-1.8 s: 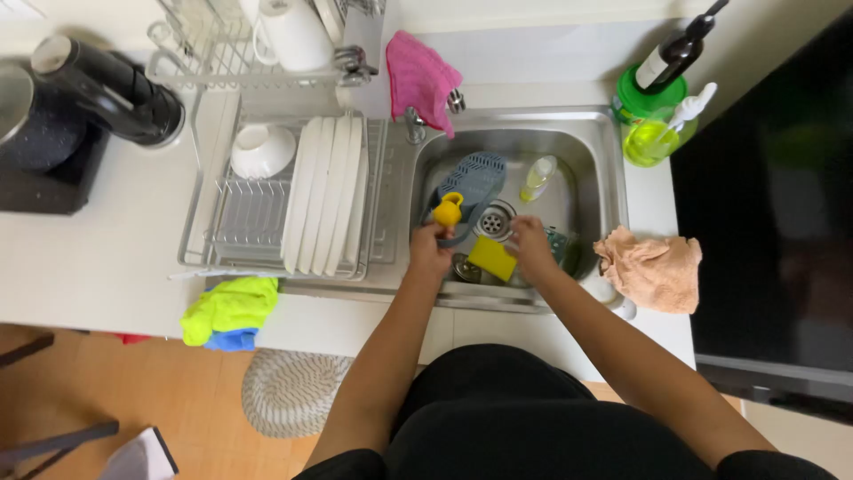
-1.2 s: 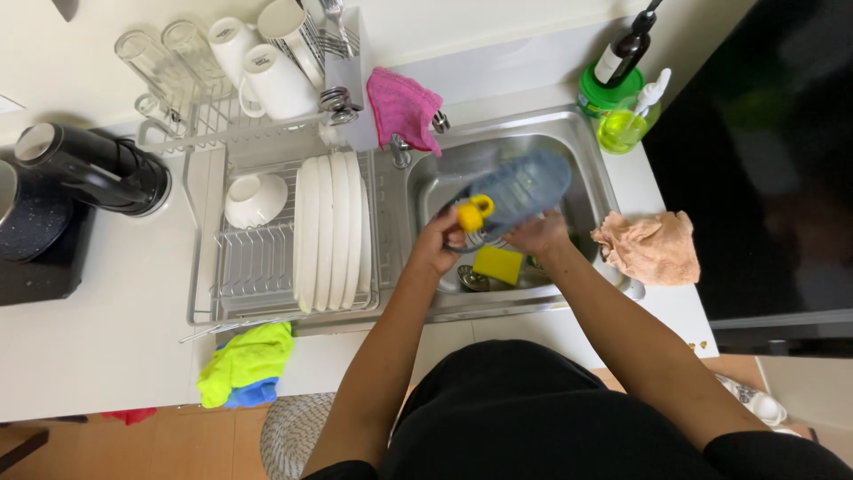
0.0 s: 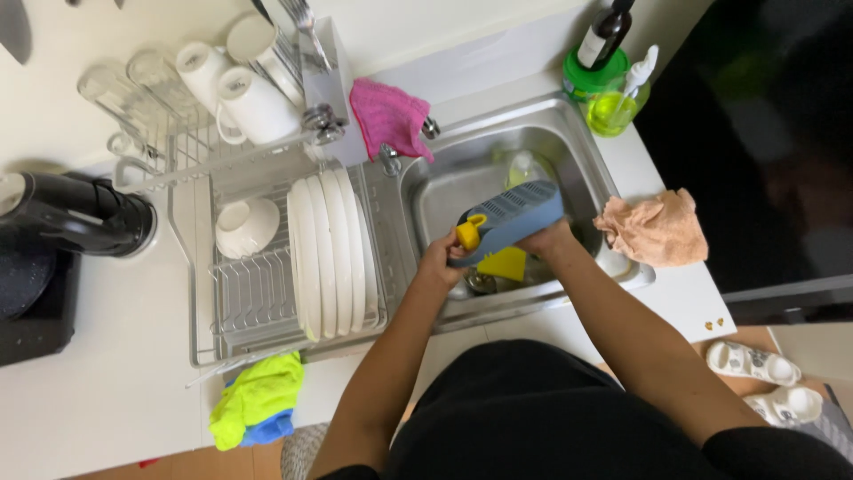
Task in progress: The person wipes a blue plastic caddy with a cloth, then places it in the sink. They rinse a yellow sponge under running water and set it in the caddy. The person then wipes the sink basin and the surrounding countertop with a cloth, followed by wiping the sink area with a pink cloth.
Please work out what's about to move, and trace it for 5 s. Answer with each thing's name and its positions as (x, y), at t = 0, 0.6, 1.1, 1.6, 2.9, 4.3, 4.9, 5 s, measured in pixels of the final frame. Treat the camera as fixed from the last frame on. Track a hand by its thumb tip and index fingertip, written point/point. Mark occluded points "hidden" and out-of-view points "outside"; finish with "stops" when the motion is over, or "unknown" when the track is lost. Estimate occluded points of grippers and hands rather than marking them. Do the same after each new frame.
blue plastic caddy with yellow knob: (510, 219) (507, 190) (523, 202) (470, 192) (504, 192) (547, 226) (549, 168) (533, 250)
peach cloth: (654, 229) (654, 229) (654, 229) (654, 229) (654, 229) (661, 223) (543, 206) (543, 184)
left hand: (453, 227)/(460, 230) (441, 213)/(452, 218) (444, 219)/(458, 214) (481, 241)/(463, 213) (502, 217)/(500, 199) (540, 217)/(552, 227) (558, 227)/(556, 208) (557, 236)/(555, 212)
right hand: (539, 178)/(511, 178) (548, 187)/(515, 189) (532, 177)/(507, 176) (517, 185)/(504, 198) (519, 183)/(502, 188) (596, 219)/(614, 194) (544, 195)/(538, 175) (545, 181)/(537, 159)

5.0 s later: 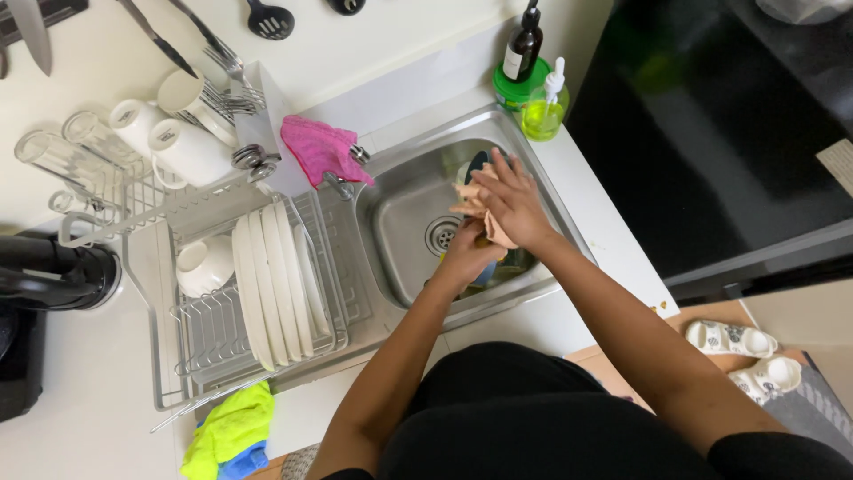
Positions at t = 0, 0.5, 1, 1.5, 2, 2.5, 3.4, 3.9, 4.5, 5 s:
blue plastic caddy with yellow knob: (485, 267) (483, 278) (500, 226) (443, 249) (489, 240) (441, 237) (496, 226) (486, 232) (491, 221) (446, 224)
peach cloth: (480, 204) (473, 209) (515, 178) (483, 202) (480, 199) (491, 202) (488, 186) (476, 188) (485, 169) (507, 195)
left hand: (505, 250)/(502, 227) (503, 260)/(501, 246) (492, 287)/(495, 256) (508, 250)/(498, 215) (500, 252)/(491, 233) (508, 260)/(508, 230) (514, 264)/(504, 252) (502, 265)/(493, 253) (507, 233)/(481, 211) (484, 247)/(477, 225)
right hand: (485, 200)/(475, 180) (480, 211)/(490, 175) (501, 188)/(485, 177) (483, 182)/(479, 183) (490, 181)/(479, 181) (494, 176)/(479, 181) (492, 163)/(506, 145) (484, 170)/(497, 145) (496, 137)/(504, 141) (494, 154)/(485, 147)

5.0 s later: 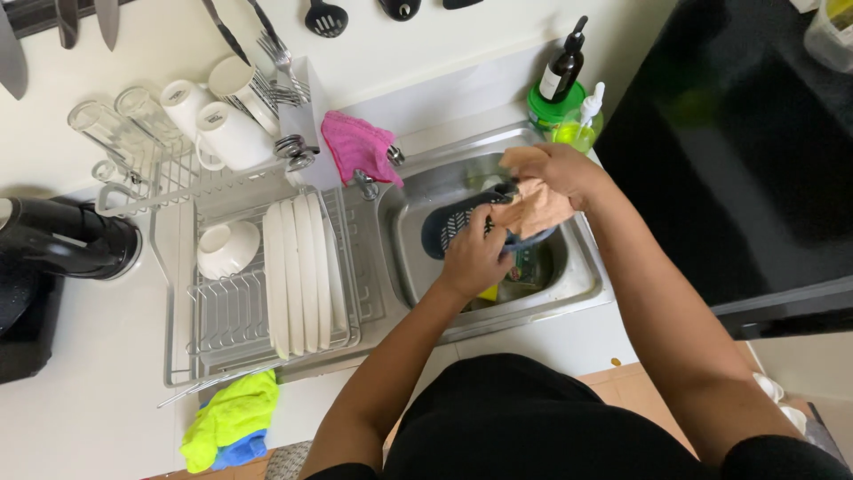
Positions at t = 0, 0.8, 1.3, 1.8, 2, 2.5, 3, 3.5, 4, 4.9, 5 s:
blue plastic caddy with yellow knob: (469, 224) (490, 195) (517, 205) (473, 203) (465, 196) (485, 205) (488, 197) (474, 198) (474, 202) stops
peach cloth: (534, 200) (533, 181) (540, 179) (526, 182) (489, 186) (507, 175) (542, 181) (524, 191) (507, 201) (489, 180) (484, 177)
left hand: (505, 250)/(500, 227) (515, 244)/(508, 213) (528, 262)/(543, 227) (477, 225)/(467, 185) (478, 224)/(471, 190) (484, 225)/(476, 187) (480, 220)/(473, 180) (469, 220)/(458, 183) (475, 223)/(467, 191) (468, 222)/(462, 191) (468, 221)/(461, 192)
right hand: (524, 160)/(515, 152) (510, 157)/(499, 158) (510, 159)/(499, 169) (551, 166)/(529, 148) (505, 189)/(509, 160) (510, 179)/(494, 179) (572, 163)/(551, 154) (525, 173)/(522, 163) (515, 189)/(506, 171) (499, 203)/(491, 172) (495, 203)/(488, 176)

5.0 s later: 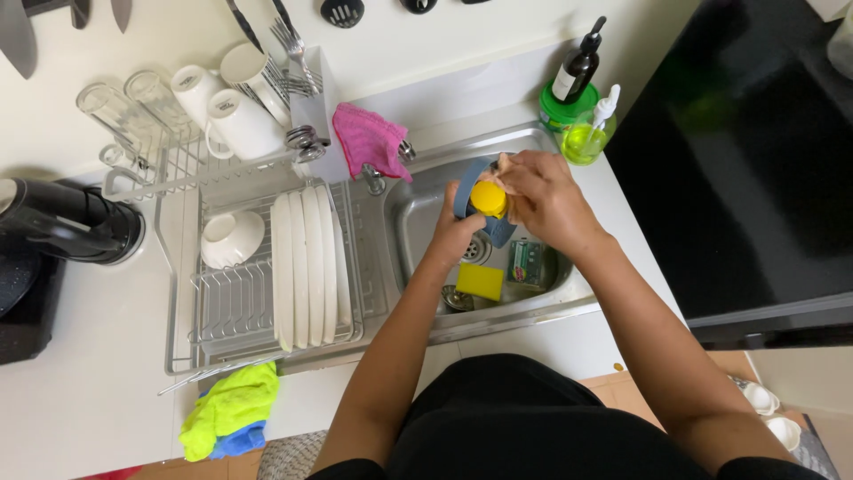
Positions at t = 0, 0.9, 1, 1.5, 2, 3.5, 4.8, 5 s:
blue plastic caddy with yellow knob: (485, 201) (488, 199) (489, 201) (490, 199) (486, 191) (465, 170) (458, 194) (463, 193)
peach cloth: (503, 173) (508, 170) (510, 171) (508, 170) (507, 170) (479, 185) (500, 202) (499, 201)
left hand: (481, 218)/(476, 188) (489, 222)/(479, 196) (490, 223)/(481, 197) (488, 220)/(478, 194) (504, 215)/(484, 183) (448, 173)/(475, 168) (422, 188)/(453, 176) (429, 187)/(459, 175)
right hand: (512, 200)/(508, 173) (511, 206)/(493, 178) (513, 215)/(488, 173) (523, 219)/(524, 181) (496, 207)/(494, 192) (471, 210)/(464, 190) (505, 180)/(518, 164) (504, 177)/(516, 163)

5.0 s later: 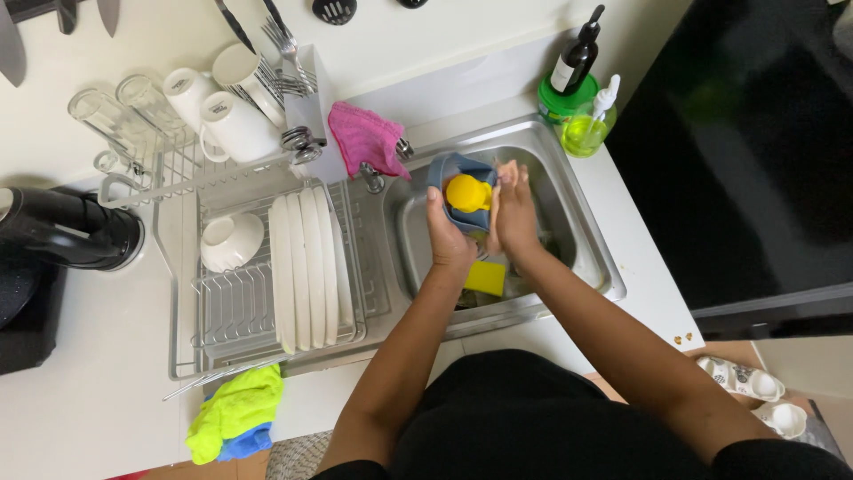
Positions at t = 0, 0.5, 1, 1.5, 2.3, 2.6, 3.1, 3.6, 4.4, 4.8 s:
blue plastic caddy with yellow knob: (464, 193) (470, 189) (470, 189) (504, 190) (496, 185) (495, 168) (486, 176) (475, 167) (465, 176) (506, 177)
peach cloth: (501, 200) (510, 184) (522, 212) (539, 200) (532, 207) (544, 217) (524, 203) (512, 197) (490, 176) (494, 164)
left hand: (430, 189)/(459, 175) (438, 185)/(461, 171) (407, 187)/(443, 167) (509, 208)/(491, 179) (479, 199)/(478, 171) (423, 145)/(462, 148) (472, 156)/(440, 159) (488, 181)/(475, 170) (444, 192)/(498, 178) (468, 184)/(504, 181)
right hand: (506, 176)/(517, 161) (517, 170)/(504, 166) (537, 171)/(520, 175) (552, 179)/(524, 176) (542, 170)/(524, 172) (552, 174)/(527, 165) (518, 176)/(503, 175) (533, 159)/(508, 161) (507, 167)/(514, 165) (476, 189)/(477, 180)

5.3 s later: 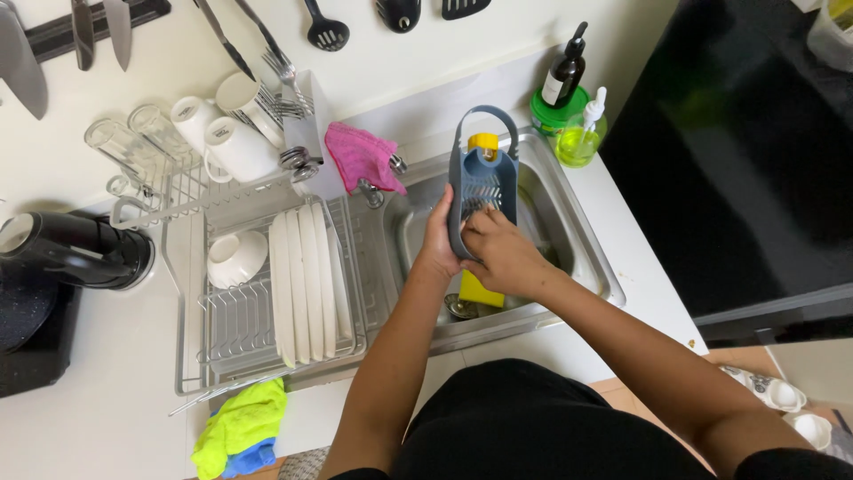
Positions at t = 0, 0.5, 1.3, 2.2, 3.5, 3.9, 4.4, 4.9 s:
blue plastic caddy with yellow knob: (484, 187) (494, 190) (499, 189) (504, 203) (492, 177) (489, 178) (457, 198) (488, 173)
peach cloth: (472, 224) (489, 200) (514, 164) (517, 176) hidden (507, 233) (489, 181) (469, 186)
left hand: (444, 183)/(485, 191) (456, 194)/(498, 206) (488, 191)/(512, 196) (473, 199)/(501, 196) (474, 197)/(484, 186) (468, 201)/(486, 196) (436, 208)/(464, 199) (451, 204)/(471, 195)
right hand: (458, 271)/(468, 243) (475, 257)/(495, 241) (503, 163)/(520, 141) (521, 150)/(515, 124) (488, 225)/(482, 216) (499, 203)/(482, 210) (505, 190)/(501, 163) (477, 207)/(461, 194)

